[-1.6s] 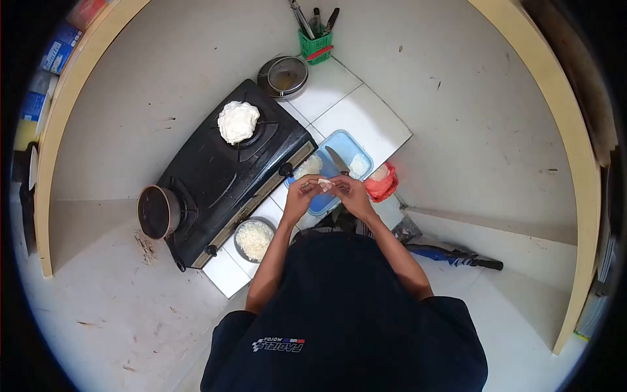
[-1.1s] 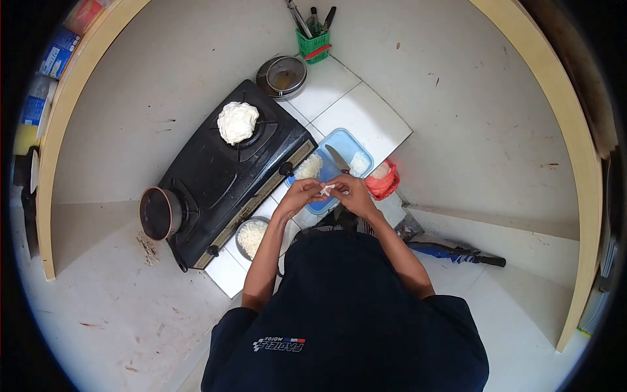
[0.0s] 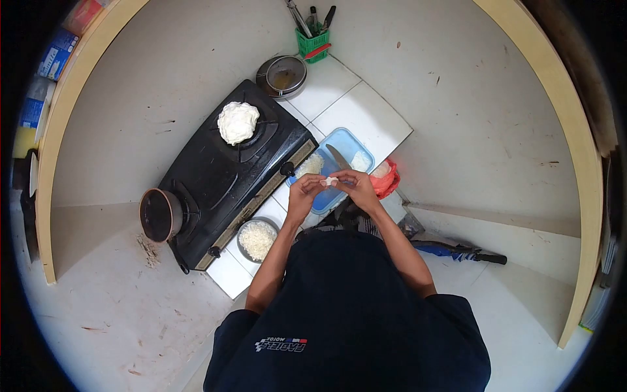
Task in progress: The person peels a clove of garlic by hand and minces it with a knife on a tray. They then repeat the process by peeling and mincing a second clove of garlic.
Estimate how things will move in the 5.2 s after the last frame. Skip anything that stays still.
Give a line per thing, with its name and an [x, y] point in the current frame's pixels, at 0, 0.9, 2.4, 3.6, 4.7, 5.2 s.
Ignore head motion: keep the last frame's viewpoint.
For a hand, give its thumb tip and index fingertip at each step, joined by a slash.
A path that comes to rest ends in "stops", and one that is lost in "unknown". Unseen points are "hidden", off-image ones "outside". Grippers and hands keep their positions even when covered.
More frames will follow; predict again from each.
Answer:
small kitchen knife: [340, 160] [340, 160] [340, 160] [345, 177] [336, 194] [337, 193]
garlic clove: [330, 181] [329, 175] [324, 180] [319, 191] stops
left hand: [324, 184]/[325, 178] [325, 180]/[325, 175] [322, 182]/[325, 177] [321, 192]/[319, 190] stops
right hand: [333, 184]/[331, 177] [332, 180]/[333, 168] [328, 182]/[330, 179] [349, 186]/[354, 182] [342, 203]/[348, 197] [343, 203]/[349, 197]

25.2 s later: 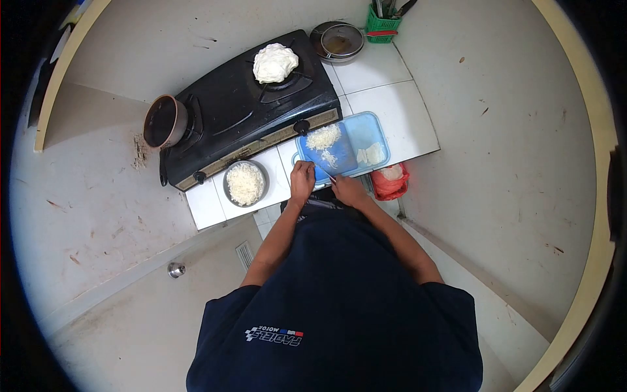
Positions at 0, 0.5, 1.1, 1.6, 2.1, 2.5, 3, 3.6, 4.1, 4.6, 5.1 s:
small kitchen knife: [329, 175] [331, 176] [333, 174] [335, 173] [334, 158] [334, 152] [334, 159] [358, 163] [346, 147] [335, 155] [344, 169]
left hand: [312, 167]/[313, 164] [311, 167]/[312, 164] [311, 170]/[312, 168] [302, 178]/[303, 174] [296, 173]/[296, 171] [294, 172]/[296, 167] [329, 175]/[338, 150] [313, 164]/[315, 138] [306, 162]/[307, 144] [325, 181]/[337, 154] [325, 158]/[327, 137]
right hand: [332, 185]/[339, 182] [335, 189]/[342, 185] [337, 186]/[344, 182] [340, 183]/[348, 179] [342, 166]/[352, 162] [339, 160]/[348, 157] [344, 169]/[348, 163] [367, 169]/[376, 166] [352, 153]/[364, 150] [340, 169]/[334, 180] [346, 181]/[344, 189]

